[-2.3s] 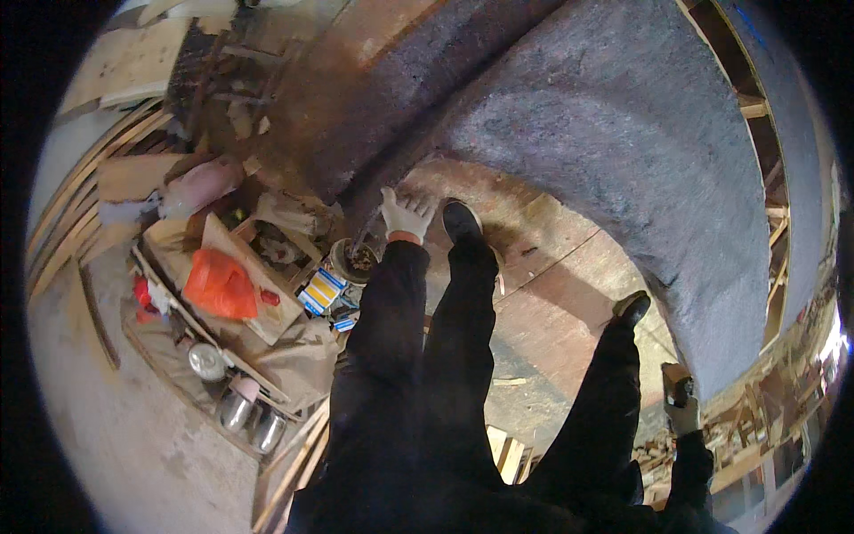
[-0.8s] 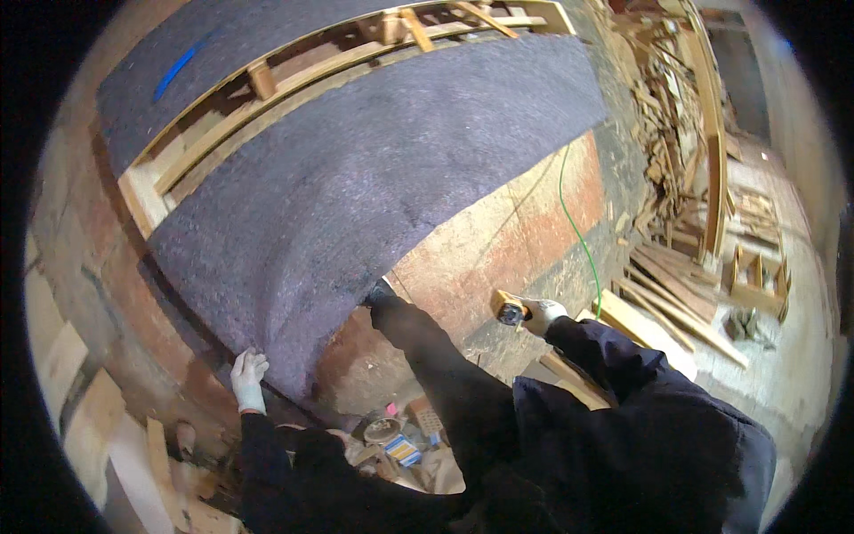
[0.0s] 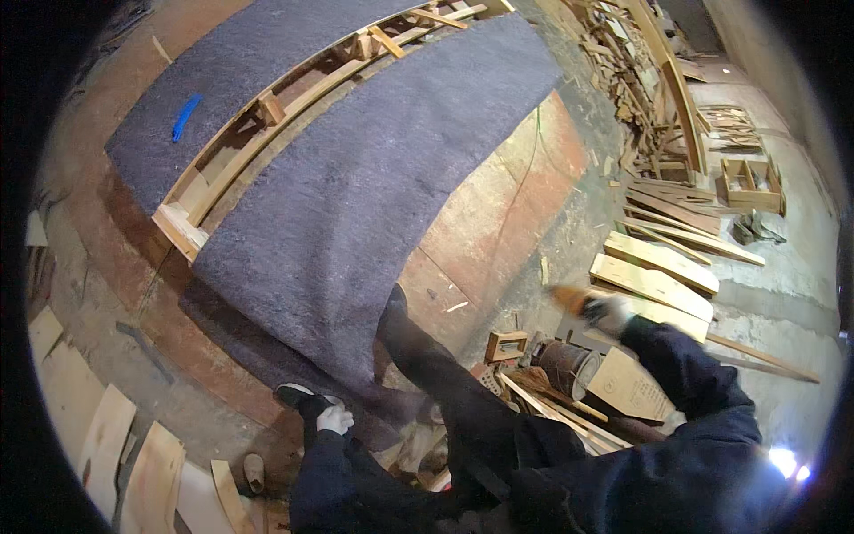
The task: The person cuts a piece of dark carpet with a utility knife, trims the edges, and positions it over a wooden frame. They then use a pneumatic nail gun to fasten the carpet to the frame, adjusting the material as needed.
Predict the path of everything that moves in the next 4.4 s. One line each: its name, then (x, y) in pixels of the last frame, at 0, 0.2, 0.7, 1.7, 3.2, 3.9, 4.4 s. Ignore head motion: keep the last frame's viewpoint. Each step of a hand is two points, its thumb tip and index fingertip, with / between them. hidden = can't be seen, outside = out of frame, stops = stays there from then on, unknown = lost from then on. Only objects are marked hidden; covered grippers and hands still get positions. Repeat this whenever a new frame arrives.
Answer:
yellow pneumatic nail gun: (576, 302) (487, 380) (734, 101) (466, 320) (490, 318) (491, 242) (429, 283)
green air hose: (539, 133) (478, 283) (673, 23) (476, 229) (488, 220) (460, 195) (440, 221)
left hand: (335, 401)/(340, 401) (338, 402)/(344, 401) (401, 345)/(403, 344) (446, 344)/(443, 342) (516, 375)/(489, 355) (370, 319)/(368, 313) (265, 315)/(263, 313)
right hand: (603, 321)/(600, 315) (508, 370)/(493, 363) (737, 117)/(736, 115) (460, 331)/(456, 327) (472, 308)/(458, 311) (494, 251)/(490, 252) (428, 294)/(428, 291)

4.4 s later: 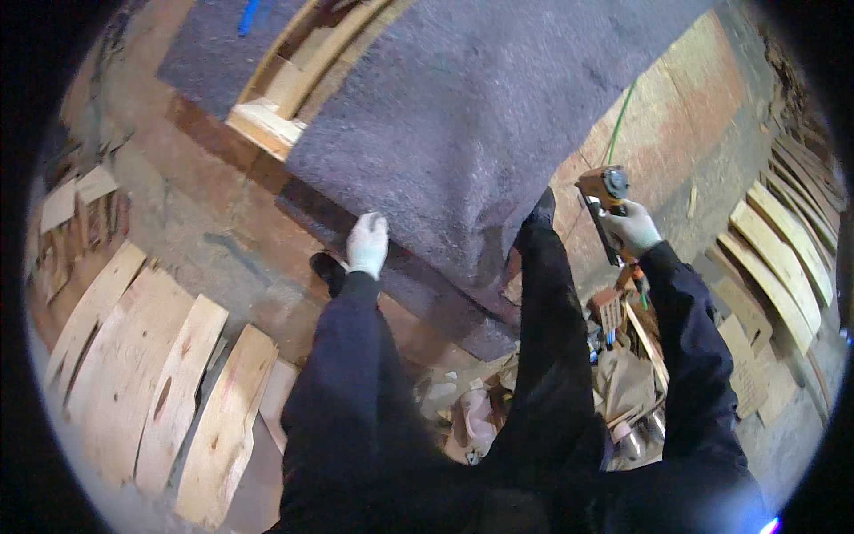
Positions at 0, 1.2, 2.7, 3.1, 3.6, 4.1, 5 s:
yellow pneumatic nail gun: (608, 207) (576, 229) (576, 229) (576, 229) (576, 229) (577, 221) (471, 188)
large dark gray felt carpet sheet: (494, 93) (457, 123) (468, 107) (460, 100) (470, 122) (450, 125) (407, 139)
green air hose: (619, 123) (624, 201) (624, 201) (624, 201) (624, 201) (612, 228) (514, 244)
left hand: (381, 219)/(378, 215) (303, 162)/(295, 152) (292, 164)/(298, 165) (296, 165)/(300, 171) (280, 160)/(284, 154) (273, 176)/(275, 167) (311, 158)/(314, 150)
right hand: (602, 218)/(600, 212) (548, 213)/(544, 223) (580, 229)/(582, 230) (587, 230)/(595, 222) (557, 226)/(559, 228) (575, 236)/(584, 228) (507, 206)/(505, 200)

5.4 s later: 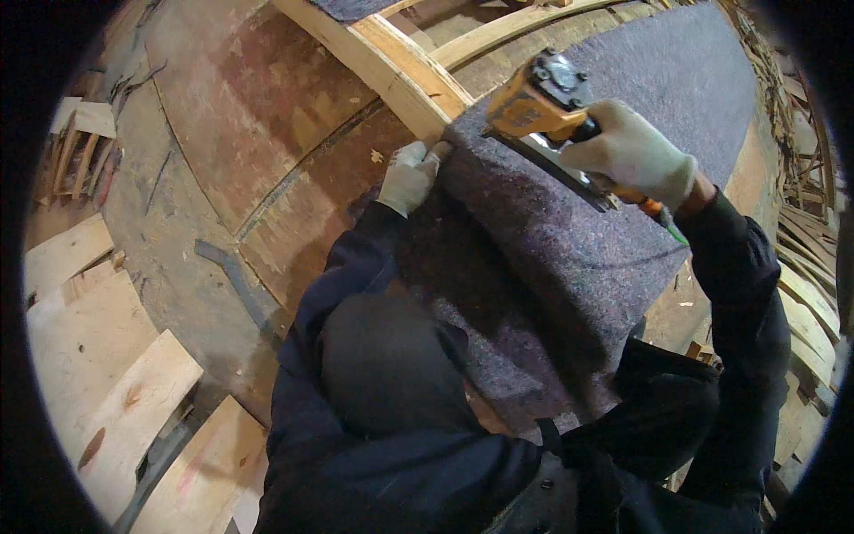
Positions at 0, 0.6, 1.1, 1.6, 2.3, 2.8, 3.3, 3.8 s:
yellow pneumatic nail gun: (550, 120) (685, 237) (742, 286) (725, 310) (622, 176) (619, 223) (656, 318) (667, 333)
large dark gray felt carpet sheet: (640, 100) (674, 127) (674, 127) (610, 184) (618, 143) (592, 162) (573, 187) (564, 194)
green air hose: (675, 232) (725, 270) (756, 245) (736, 252) (720, 213) (690, 254) (708, 268) (705, 289)
left hand: (444, 148)/(443, 149) (406, 160)/(396, 154) (603, 347)/(619, 342) (587, 371)/(583, 368) (596, 357)/(593, 355) (595, 365)/(594, 361) (611, 358)/(615, 350) (603, 363)/(609, 353)
right hand: (569, 157)/(572, 152) (660, 261)/(661, 253) (715, 292)/(714, 289) (700, 324)/(696, 322) (602, 217)/(596, 202) (604, 254)/(599, 244) (646, 344)/(648, 337) (649, 360)/(644, 345)

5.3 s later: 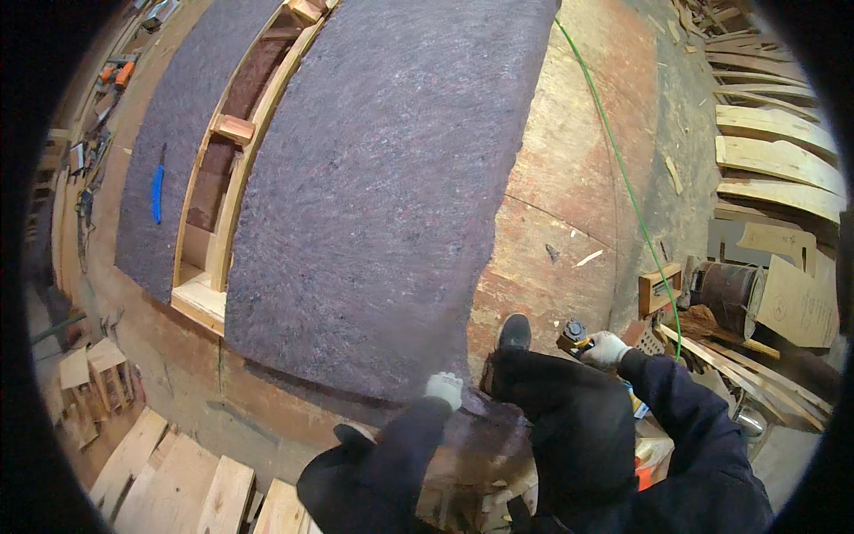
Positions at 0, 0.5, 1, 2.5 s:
yellow pneumatic nail gun: (576, 340) (657, 365) (737, 294) (712, 1)
green air hose: (623, 174) (669, 138) (687, 104) outside
left hand: (455, 393)/(454, 388) (355, 399)/(353, 395) (471, 349)/(469, 345) outside
right hand: (581, 358)/(583, 350) (667, 384)/(662, 372) (749, 315)/(740, 309) (723, 6)/(718, 5)

